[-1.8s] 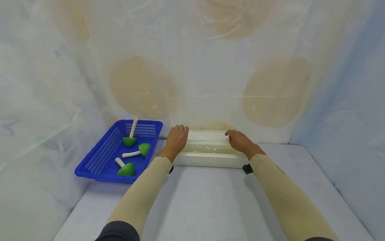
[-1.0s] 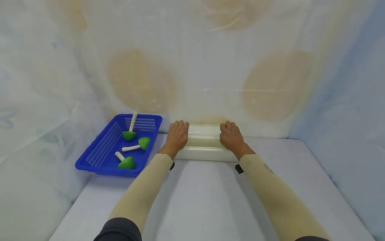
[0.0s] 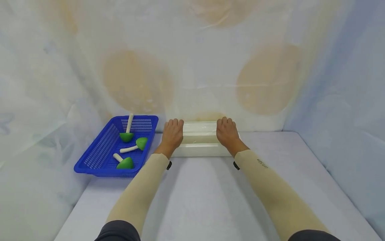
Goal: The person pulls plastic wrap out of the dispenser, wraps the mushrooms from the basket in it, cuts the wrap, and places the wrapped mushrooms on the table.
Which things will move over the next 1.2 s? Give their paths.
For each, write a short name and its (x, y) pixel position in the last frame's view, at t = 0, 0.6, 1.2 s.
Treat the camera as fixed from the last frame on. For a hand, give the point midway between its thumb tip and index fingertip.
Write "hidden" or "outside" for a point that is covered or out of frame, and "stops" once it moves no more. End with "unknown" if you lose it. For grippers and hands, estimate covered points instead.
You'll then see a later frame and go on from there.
left hand: (182, 127) (181, 122) (181, 115)
right hand: (225, 127) (228, 125) (230, 115)

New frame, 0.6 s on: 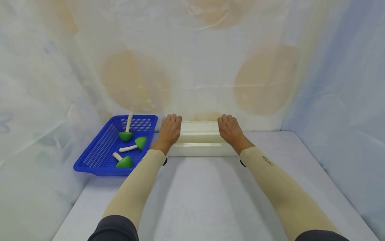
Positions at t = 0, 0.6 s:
right hand: (226, 125) (228, 115)

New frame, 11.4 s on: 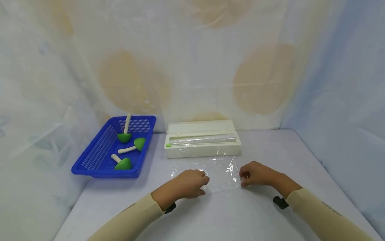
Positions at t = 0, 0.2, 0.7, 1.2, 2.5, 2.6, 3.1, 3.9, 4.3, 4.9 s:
left hand: (208, 191) (221, 193) (222, 195) (220, 195) (217, 199) (219, 199) (220, 200) (214, 199) (188, 199) (179, 202)
right hand: (244, 182) (243, 188) (245, 192) (243, 194) (237, 197) (236, 188) (240, 143) (231, 191) (235, 193) (240, 194)

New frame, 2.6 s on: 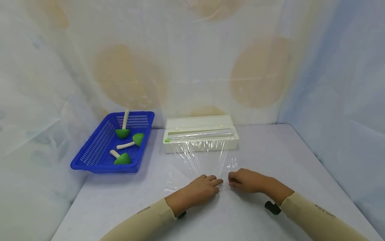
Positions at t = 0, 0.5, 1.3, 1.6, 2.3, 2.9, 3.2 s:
clear plastic wrap: (202, 164) (200, 165) (200, 165) (202, 166) (203, 168) (203, 153) hidden
left hand: (217, 193) (218, 193) (212, 192) (187, 192) (177, 196) (177, 168) unknown
right hand: (234, 182) (237, 139) (228, 185) (233, 186) (237, 188) (235, 159) unknown

